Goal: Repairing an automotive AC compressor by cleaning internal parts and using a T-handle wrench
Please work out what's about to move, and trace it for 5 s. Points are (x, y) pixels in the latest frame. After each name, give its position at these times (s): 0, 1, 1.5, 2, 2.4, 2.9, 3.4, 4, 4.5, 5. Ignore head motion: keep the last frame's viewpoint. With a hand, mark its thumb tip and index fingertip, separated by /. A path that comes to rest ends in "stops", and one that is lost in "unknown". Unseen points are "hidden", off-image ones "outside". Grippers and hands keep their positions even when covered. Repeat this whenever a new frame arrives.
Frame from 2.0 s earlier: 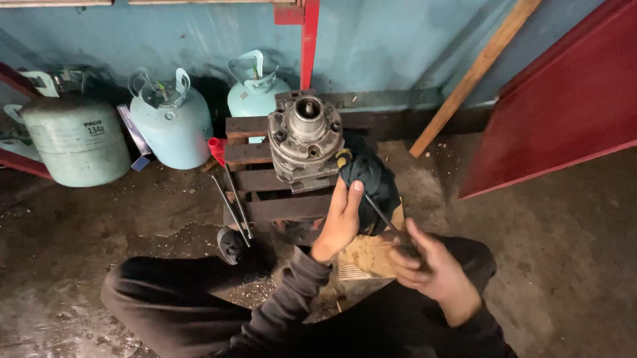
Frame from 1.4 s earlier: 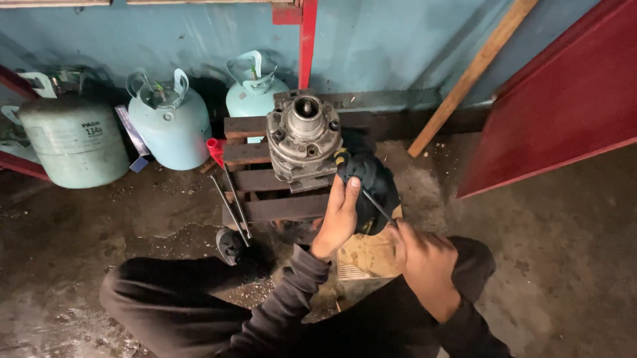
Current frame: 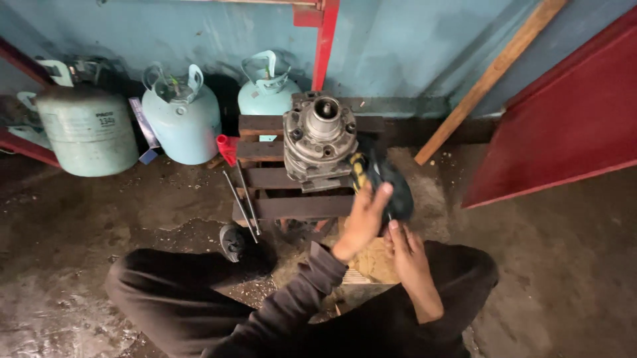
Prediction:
dark cleaning rag: (383, 184) (363, 196) (355, 179) (360, 184) (362, 187) (364, 181) (353, 186) (362, 190) stops
long steel bolt: (389, 218) (389, 170) (381, 165) (375, 186) (390, 231) (435, 193) (402, 163) (351, 129) (326, 125) (321, 128)
left hand: (383, 186)/(387, 179) (350, 211)/(355, 211) (382, 192)/(385, 192) (376, 183)/(381, 201) (369, 181)/(380, 198) (390, 197)/(377, 199) (369, 226)/(366, 210) (362, 226)/(363, 207) stops
right hand: (395, 226)/(386, 240) (382, 182)/(374, 187) (389, 190)/(374, 197) (383, 236)/(368, 252) (409, 273)/(395, 281) (491, 236)/(485, 249) (445, 181)/(442, 163) (373, 119)/(372, 107) (339, 119)/(338, 108) (324, 125)/(327, 117)

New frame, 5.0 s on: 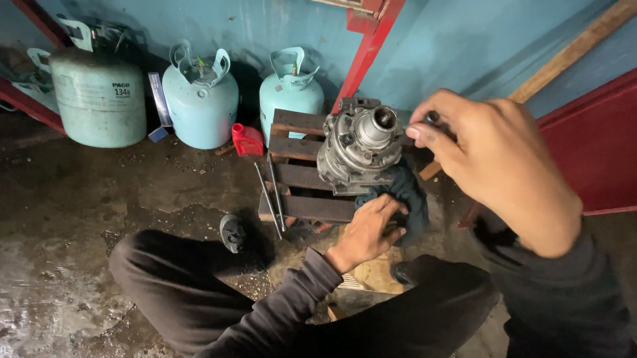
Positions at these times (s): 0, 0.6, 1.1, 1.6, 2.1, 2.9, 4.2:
dark cleaning rag: (404, 197) (403, 194) (403, 207) (405, 209) (405, 210) (395, 205) (465, 219)
long steel bolt: (408, 135) (392, 149) (378, 159) (376, 158) stops
left hand: (397, 233)/(404, 212) (398, 233)/(404, 212) (398, 233)/(406, 212) (405, 234)/(406, 212) (404, 234)/(405, 211) (406, 233)/(407, 210) (341, 193)/(328, 153)
right hand: (414, 133)/(416, 125) (396, 156)/(390, 137) (385, 165)/(384, 153) (383, 165)/(384, 165) (380, 160)/(384, 168) (384, 165)/(374, 164) (374, 204)/(411, 171)

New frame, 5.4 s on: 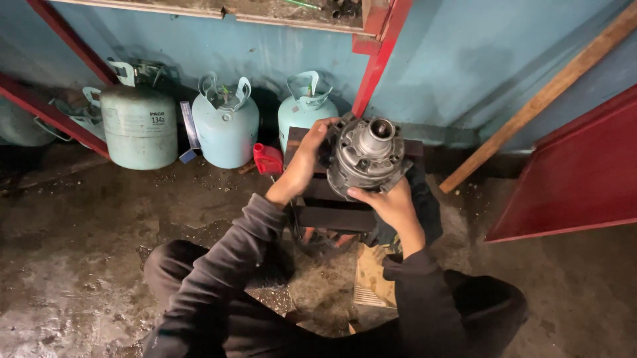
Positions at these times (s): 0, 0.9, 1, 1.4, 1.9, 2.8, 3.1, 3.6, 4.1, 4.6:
silver AC compressor: (365, 157) (364, 156) (365, 155) (359, 155) (353, 151) (359, 159) stops
left hand: (323, 123)/(335, 116) (331, 127)/(345, 120) (329, 128)/(343, 120) (321, 140)/(326, 129) (322, 153)/(320, 140) (325, 181)/(319, 159) (322, 190)/(310, 150) (333, 191)/(327, 163) (334, 197)/(332, 181) (303, 207)/(296, 202)
right hand: (340, 193)/(367, 155) (326, 186)/(354, 166) (332, 187)/(356, 165) (340, 196)/(354, 158) (351, 196)/(351, 151) (365, 199)/(367, 150) (353, 208)/(375, 154) (344, 201)/(372, 149) (358, 202)/(367, 149) (375, 207)/(388, 168)

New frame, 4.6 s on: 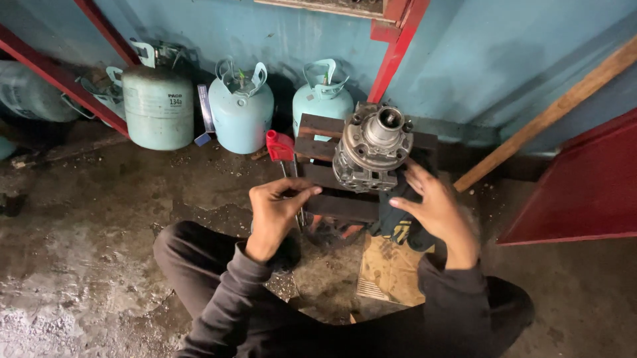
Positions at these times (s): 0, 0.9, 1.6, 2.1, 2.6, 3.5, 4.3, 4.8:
dark cleaning rag: (400, 217) (400, 217) (400, 217) (400, 217) (400, 217) (400, 217) (487, 191) (533, 186)
long steel bolt: (286, 177) (286, 177) (290, 195) (287, 193) (358, 215) (431, 234) (484, 213) (473, 212)
left hand: (319, 192)/(312, 186) (281, 161)/(279, 162) (284, 159)/(286, 160) (274, 156)/(276, 167) (301, 182)/(309, 190) (376, 250)/(367, 268) (416, 224)/(413, 205) (423, 214)/(423, 205)
right hand: (391, 198)/(406, 160) (405, 229)/(408, 221) (399, 248)/(401, 239) (402, 251)/(403, 242) (380, 257)/(376, 240) (455, 204)/(459, 205) (463, 229)/(445, 230) (448, 234)/(434, 230)

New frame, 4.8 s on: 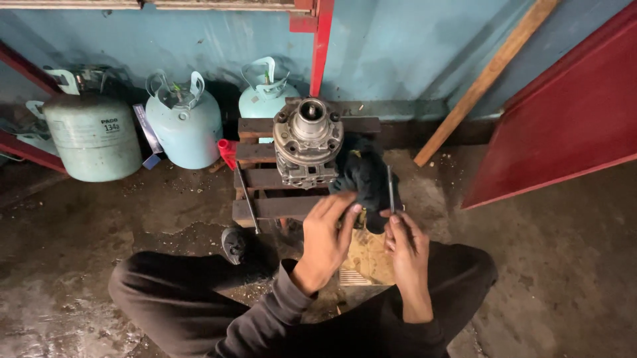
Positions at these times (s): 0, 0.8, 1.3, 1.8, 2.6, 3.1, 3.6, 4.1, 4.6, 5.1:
long steel bolt: (391, 199) (366, 205) (369, 212) (367, 204) (376, 177) (375, 171) (375, 171) (412, 177) (405, 205) (403, 214)
left hand: (359, 206)/(359, 197) (363, 212)/(372, 197) (366, 201)/(382, 205) (361, 194)/(379, 191) (381, 208)/(396, 210) (387, 219)/(391, 228) (389, 213)/(393, 220) (387, 215)/(386, 217) (383, 218)/(383, 204) (388, 223)/(389, 207)
right hand: (394, 218)/(381, 217) (375, 233)/(373, 239) (376, 240)/(367, 249) (377, 242)/(371, 241) (394, 230)/(382, 237) (392, 224)/(390, 240) (391, 227)/(387, 236) (428, 185)/(449, 155) (420, 204)/(437, 209) (418, 218)/(426, 214)

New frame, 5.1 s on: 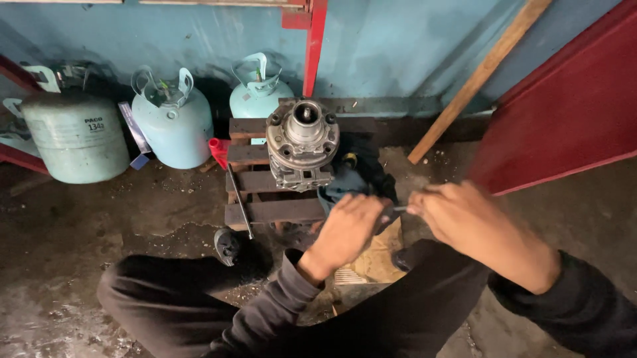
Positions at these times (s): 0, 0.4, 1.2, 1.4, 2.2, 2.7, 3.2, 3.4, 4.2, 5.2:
dark cleaning rag: (358, 181) (357, 181) (355, 187) (360, 190) (367, 188) stops
long steel bolt: (400, 208) (401, 211) (399, 203) (375, 180) (382, 218) (387, 223) (388, 221) (385, 226) (385, 220) (385, 225)
left hand: (385, 216)/(386, 201) (393, 222)/(388, 211) (391, 220)/(391, 212) (373, 204)/(384, 199) (362, 190)/(379, 174) (372, 195)/(379, 182) (373, 197)/(380, 182) (370, 194)/(379, 179) (364, 193)/(372, 177) (360, 192)/(371, 181)
right hand: (415, 211)/(423, 207) (417, 220)/(422, 221) (417, 198)/(440, 211) (418, 219)/(418, 226) (401, 250)/(404, 262) (393, 250)/(393, 250) (394, 247)/(401, 237) (403, 245)/(389, 250) (410, 249)/(398, 242) (421, 242)/(391, 247)

